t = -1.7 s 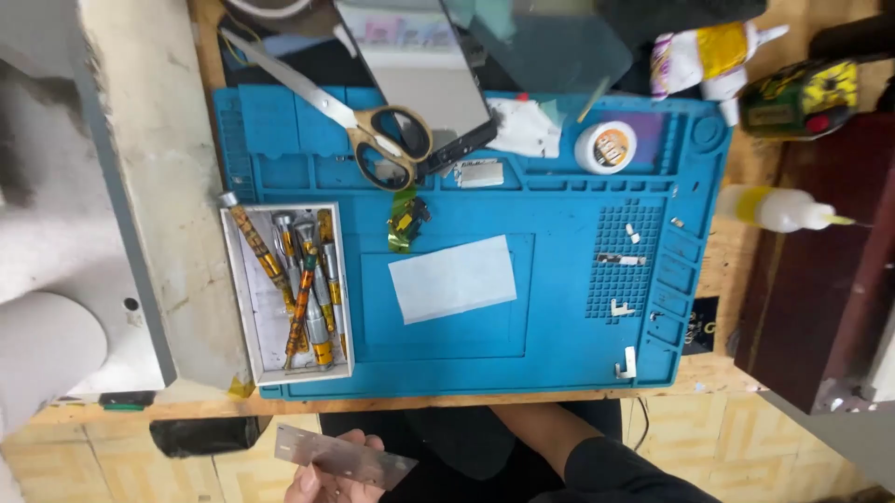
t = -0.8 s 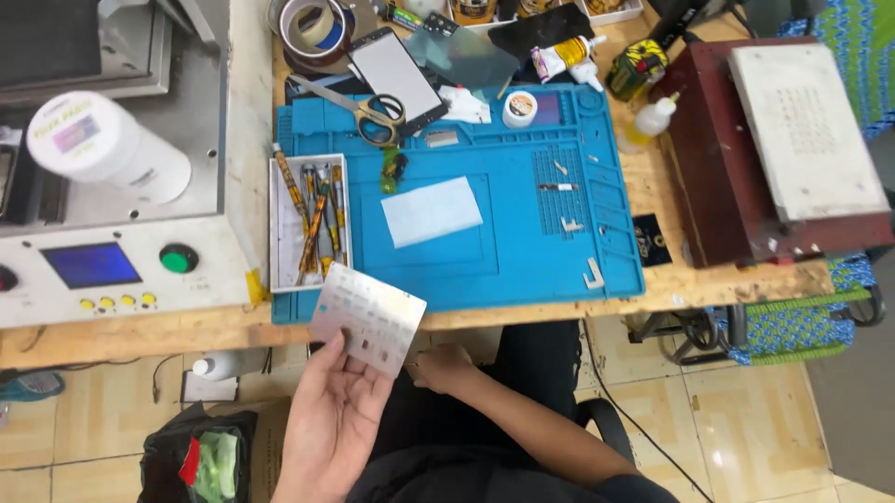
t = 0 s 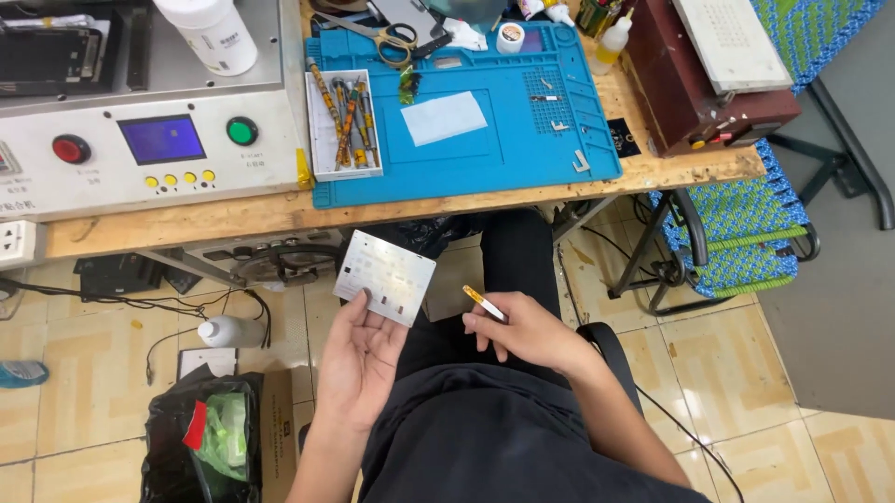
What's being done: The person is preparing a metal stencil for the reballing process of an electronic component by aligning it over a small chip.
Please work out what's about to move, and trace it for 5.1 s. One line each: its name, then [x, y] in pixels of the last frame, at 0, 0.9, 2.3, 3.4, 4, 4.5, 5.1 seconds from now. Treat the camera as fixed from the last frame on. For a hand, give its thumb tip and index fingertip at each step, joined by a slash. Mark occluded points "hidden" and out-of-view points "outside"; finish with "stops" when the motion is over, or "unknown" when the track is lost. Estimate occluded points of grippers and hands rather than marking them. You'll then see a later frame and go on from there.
perforated metal reballing stencil: [385, 278] [407, 259] [419, 251] [472, 111] stops
metal tweezers with amber taped end: [484, 303] [429, 73] [458, 77] hidden [535, 185] [497, 216] [494, 218]
tiny dark chip: hidden hidden hidden [432, 224] [440, 190] [420, 156] [421, 153]
left hand: [359, 294]/[370, 272] [377, 234]/[390, 227] [395, 226]/[400, 219] [393, 189]/[445, 167] [381, 174]/[447, 132] [358, 179]/[432, 117] [357, 185]/[436, 112]
right hand: [467, 318]/[470, 333] [429, 90]/[428, 88] [444, 105]/[448, 100] [508, 65]/[505, 64] [569, 169]/[534, 175] [495, 224]/[488, 209] [492, 227]/[484, 210]

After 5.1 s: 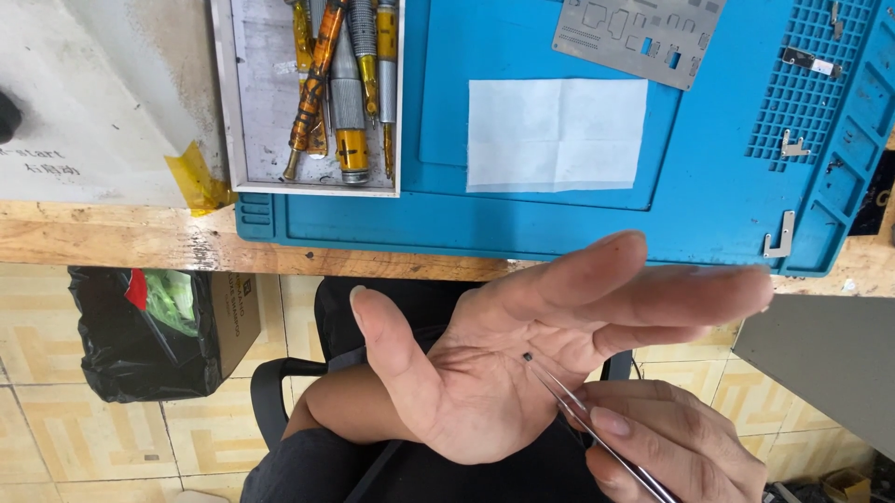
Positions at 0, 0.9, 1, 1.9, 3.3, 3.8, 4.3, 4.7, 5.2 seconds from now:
metal tweezers with amber taped end: [615, 453] [617, 449] [617, 449] [753, 198] [759, 162] stops
tiny dark chip: [527, 356] [530, 353] [530, 353] [577, 136] [583, 124] stops
left hand: [336, 316]/[623, 238] [344, 316]/[615, 234] [347, 315]/[615, 234] [537, 187]/[536, 147] [560, 214]/[569, 109] [567, 212]/[569, 107] [563, 221]/[570, 113] stops
right hand: [601, 461]/[600, 411] [592, 446]/[591, 403] [593, 443]/[591, 403] [666, 183]/[667, 148] [663, 167]/[657, 130] [660, 167]/[656, 126] [656, 164]/[649, 125] stops

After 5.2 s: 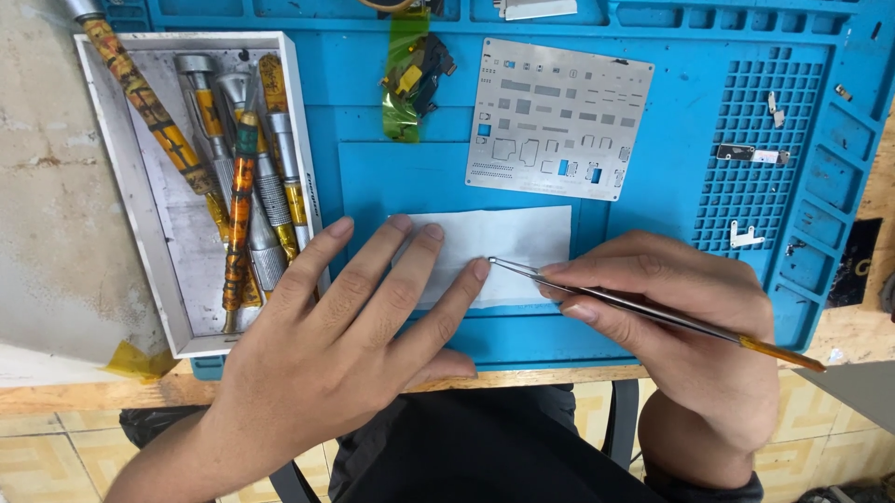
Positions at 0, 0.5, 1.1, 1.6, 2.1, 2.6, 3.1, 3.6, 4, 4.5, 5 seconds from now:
metal tweezers with amber taped end: [657, 313] [655, 314] [665, 317] [662, 316] [663, 316] [663, 316] [665, 319] [695, 328] hidden [701, 113] [793, 97]
left hand: [483, 368]/[476, 263] [484, 369]/[473, 265] [488, 374]/[477, 264] [490, 376]/[479, 263] [489, 375]/[478, 264] [489, 375]/[478, 266] [483, 373]/[472, 265] [467, 374]/[436, 279] outside [449, 479]/[454, 453] outside
right hand: [564, 312]/[551, 269] [564, 311]/[549, 272] [572, 312]/[564, 276] [570, 307]/[558, 275] [567, 308]/[557, 278] [568, 307]/[558, 278] [570, 312]/[561, 281] [600, 327]/[582, 290] unknown

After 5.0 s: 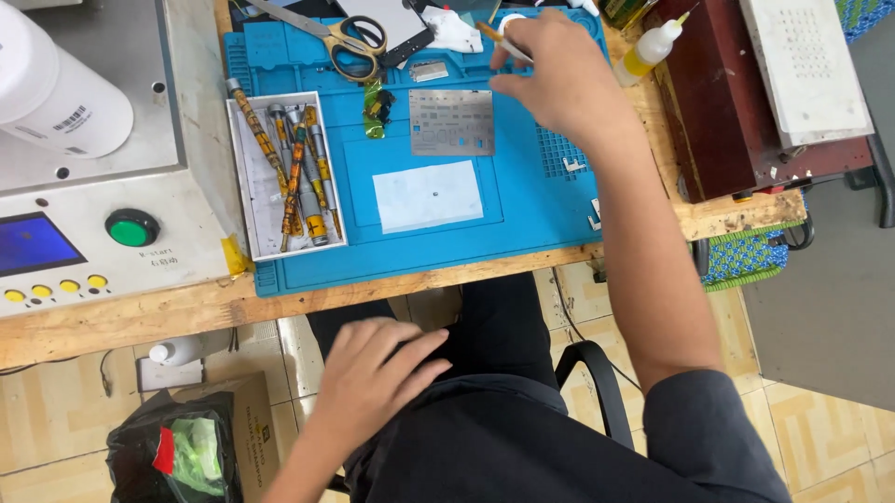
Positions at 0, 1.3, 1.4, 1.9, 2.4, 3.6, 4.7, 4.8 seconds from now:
perforated metal reballing stencil: [452, 123] [447, 120] [446, 122] [450, 126] [460, 149] [336, 456] [343, 415] [348, 400]
metal tweezers with amber taped end: [509, 46] [572, 234] [569, 238] [559, 252] [613, 242] [377, 408] [403, 373] [412, 369]
left hand: [441, 354]/[438, 323] [439, 149]/[436, 78] [437, 150]/[436, 78] [443, 159]/[446, 100] [473, 187]/[453, 131] [284, 452]/[270, 462] outside outside
right hand: [491, 89]/[496, 80] [547, 236]/[545, 234] [544, 238]/[545, 238] [534, 253]/[527, 249] [575, 238]/[567, 244] [339, 436]/[348, 445] [364, 403]/[360, 400] [372, 398]/[368, 392]

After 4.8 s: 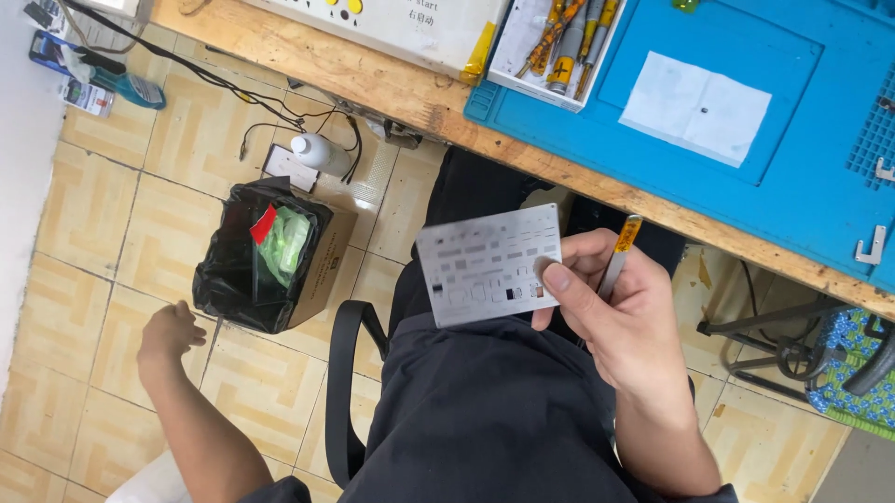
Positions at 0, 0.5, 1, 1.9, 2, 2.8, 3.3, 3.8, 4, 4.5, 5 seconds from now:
perforated metal reballing stencil: [491, 265] [543, 302] [591, 367] [693, 206] [695, 197] [703, 185] [703, 177] [685, 195] [678, 187] [675, 230] [699, 206]
metal tweezers with amber taped end: [613, 270] [674, 333] [703, 419] [802, 268] [815, 257] [825, 236] [849, 230] [836, 221] [770, 245] [805, 251] [816, 240]
left hand: [180, 311]/[189, 318] [213, 254]/[223, 281] [555, 363]/[541, 379] [656, 190]/[645, 147] [650, 162]/[646, 136] [636, 120]/[633, 183] [659, 205]/[650, 172] [677, 202]/[671, 155] [664, 193]/[629, 141] [660, 243]/[658, 235] [680, 202]/[672, 204]
right hand: [550, 272]/[544, 265] [605, 327]/[606, 313] [635, 388]/[644, 382] [719, 244]/[724, 232] [738, 224]/[734, 218] [752, 208]/[752, 221] [797, 206]/[771, 200] [791, 205]/[755, 167] [711, 243]/[711, 202] [731, 229]/[734, 207] [744, 221]/[758, 211]

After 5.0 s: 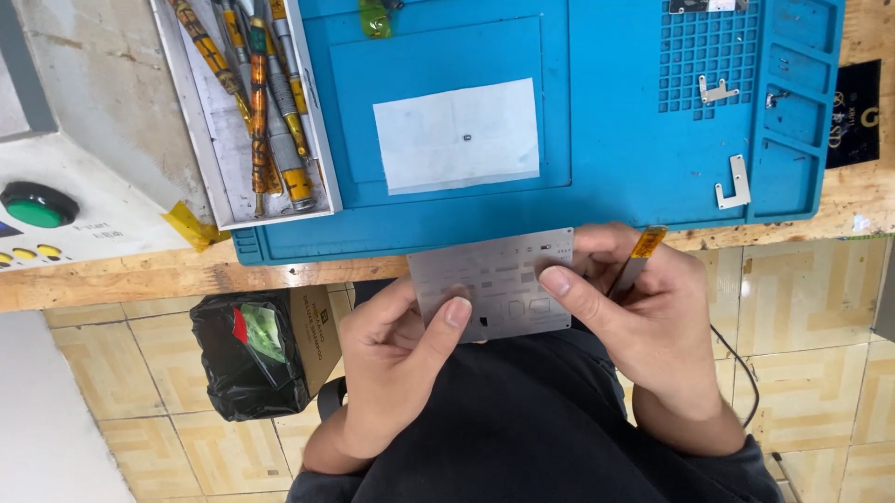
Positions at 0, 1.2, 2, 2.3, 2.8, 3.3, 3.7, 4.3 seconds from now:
perforated metal reballing stencil: [492, 286] [474, 218] [440, 182] [452, 163] [449, 164] [459, 187] stops
metal tweezers with amber taped end: [631, 271] [607, 224] [563, 229] [560, 232] [552, 238] [552, 259] [558, 274] [557, 266]
left hand: [462, 304]/[465, 296] [458, 274]/[440, 181] [435, 245]/[412, 172] [440, 219]/[413, 183] [439, 212]/[412, 188] [440, 200]/[414, 186] [438, 196]/[419, 182] [443, 198]/[408, 198]
right hand: [550, 277]/[562, 255] [527, 227]/[537, 190] [544, 199]/[545, 168] [536, 206]/[540, 172] [534, 211]/[534, 170] [550, 230]/[547, 199] [560, 240]/[542, 186] [560, 226]/[545, 183]

